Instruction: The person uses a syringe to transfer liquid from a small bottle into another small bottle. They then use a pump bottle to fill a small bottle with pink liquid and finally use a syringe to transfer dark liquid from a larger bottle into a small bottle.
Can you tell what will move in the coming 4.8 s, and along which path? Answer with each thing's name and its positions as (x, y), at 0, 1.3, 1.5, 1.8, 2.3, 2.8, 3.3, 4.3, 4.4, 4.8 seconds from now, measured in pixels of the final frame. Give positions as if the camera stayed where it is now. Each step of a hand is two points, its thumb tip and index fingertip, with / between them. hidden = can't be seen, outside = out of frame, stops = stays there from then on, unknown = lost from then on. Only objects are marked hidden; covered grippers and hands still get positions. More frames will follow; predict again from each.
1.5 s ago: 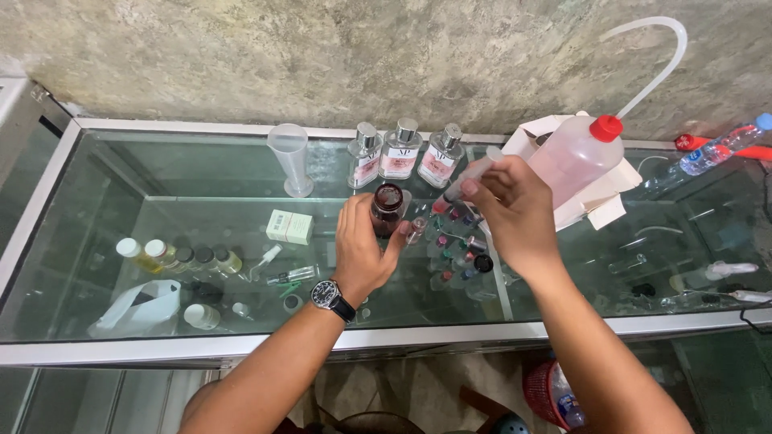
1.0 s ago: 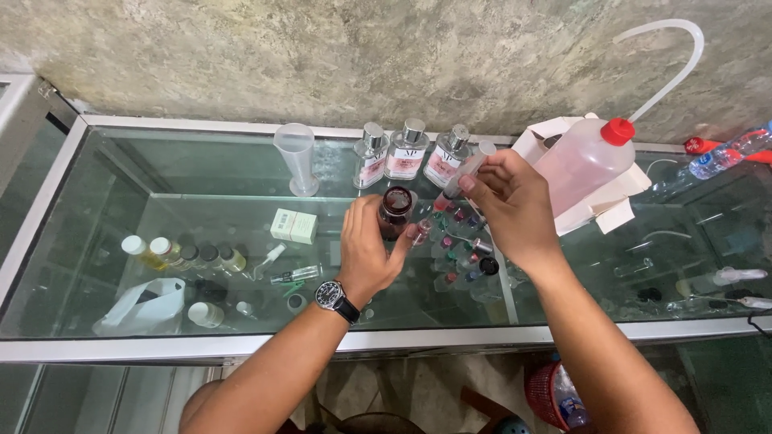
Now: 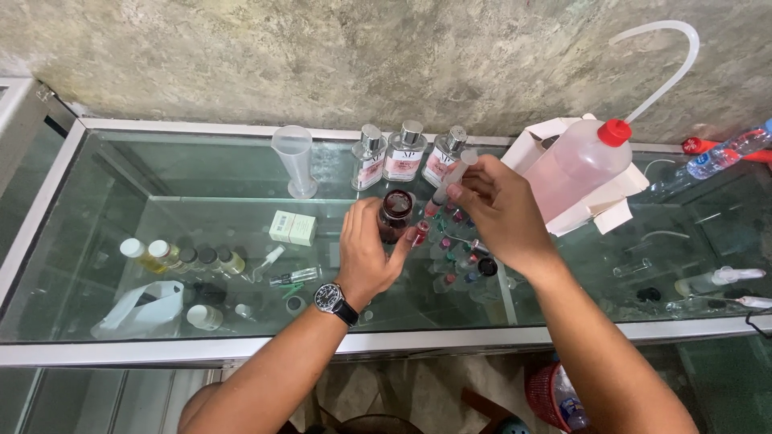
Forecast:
clear plastic syringe: (451, 181) (569, 175) (583, 194) (554, 216) (548, 204) (492, 184) (477, 174) stops
right hand: (446, 187)/(447, 170) (584, 176)/(584, 162) (600, 199)/(608, 179) (569, 220)/(574, 209) (560, 207)/(563, 200) (494, 185)/(500, 169) (479, 181)/(483, 166) (477, 175)/(485, 162) (480, 171)/(486, 160) (486, 159)/(466, 157)

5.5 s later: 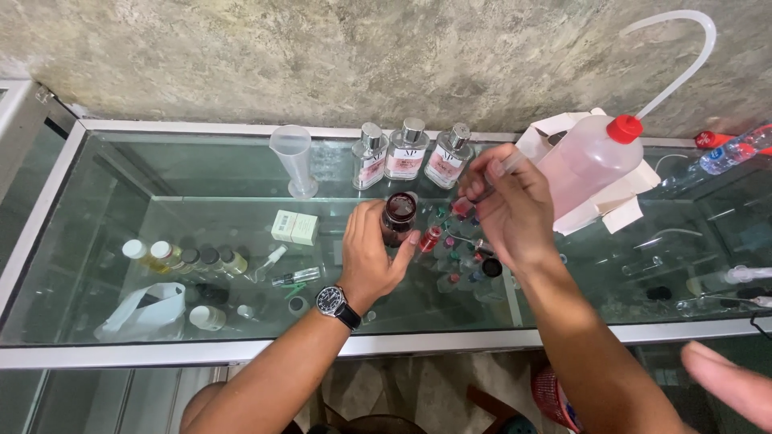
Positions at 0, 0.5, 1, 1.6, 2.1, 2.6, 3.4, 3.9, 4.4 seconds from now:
clear plastic syringe: (492, 181) (598, 168) (631, 187) (514, 201) (491, 206) (504, 197) (659, 198) (567, 195) (521, 192)
right hand: (496, 161)/(476, 167) (617, 149)/(588, 157) (678, 170)/(636, 182) (522, 190)/(494, 184) (486, 191)/(467, 195) (511, 172)/(485, 181) (703, 181)/(669, 181) (585, 176)/(566, 180) (519, 168)/(506, 177)

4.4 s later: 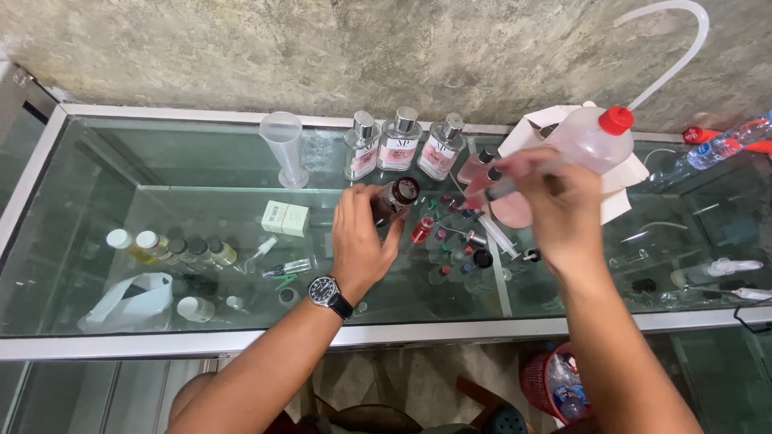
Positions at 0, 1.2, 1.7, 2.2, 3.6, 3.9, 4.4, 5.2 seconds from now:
clear plastic syringe: (513, 182) (464, 179) (485, 173) (555, 181) (477, 196) stops
right hand: (511, 157)/(499, 167) (452, 166)/(444, 170) (473, 158)/(462, 165) (567, 156)/(550, 167) (476, 200)/(484, 158) (529, 224)/(531, 203) (481, 262)/(494, 245) (474, 277)/(469, 255)

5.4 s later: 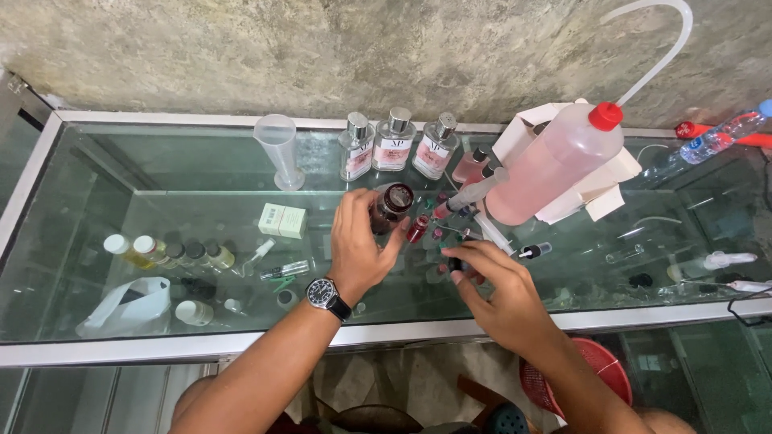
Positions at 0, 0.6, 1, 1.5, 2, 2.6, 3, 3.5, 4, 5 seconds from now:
clear plastic syringe: (472, 193) (472, 193) (472, 193) (472, 193) (472, 193) (472, 193) (472, 193) (472, 193) (477, 190) (492, 150)
bottle of dark liquid: (388, 207) (394, 215) (396, 217) (399, 230) (405, 240) (529, 270) (591, 241) (604, 236) stops
black screw cap: (458, 264) (413, 209) (412, 212) (420, 226) (420, 242) (560, 262) (618, 232) (628, 225) stops
small glass vial of red liquid: (417, 229) (417, 229) (417, 229) (417, 229) (417, 229) (417, 229) (417, 229) (416, 229) (416, 231) (412, 211)
left hand: (407, 218)/(381, 197) (409, 227)/(389, 201) (406, 227)/(391, 202) (412, 239)/(401, 210) (418, 252)/(408, 216) (425, 246)/(400, 206) (432, 242)/(408, 222) (428, 243)/(409, 229) (423, 246)/(412, 231) (416, 234)/(403, 226)
right hand: (458, 273)/(446, 254) (423, 218)/(418, 186) (414, 227)/(403, 198) (407, 230)/(439, 223) (410, 255)/(432, 229) (540, 263)/(567, 260) (610, 234)/(621, 225) (607, 224)/(646, 209) (456, 202)/(456, 176) (541, 151)/(502, 180)

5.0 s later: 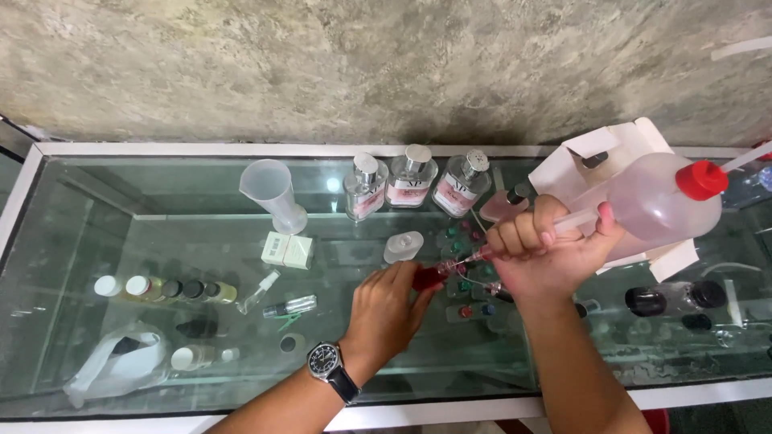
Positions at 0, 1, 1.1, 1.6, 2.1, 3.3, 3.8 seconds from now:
clear plastic syringe: (543, 231) (528, 248) (526, 249) (531, 243) (509, 236) (522, 238) (531, 243)
right hand: (601, 208)/(547, 243) (594, 220)/(554, 246) (587, 221)/(554, 246) (589, 220)/(548, 236) (560, 216)/(518, 232) (586, 214)/(528, 250) (605, 214)/(539, 251)

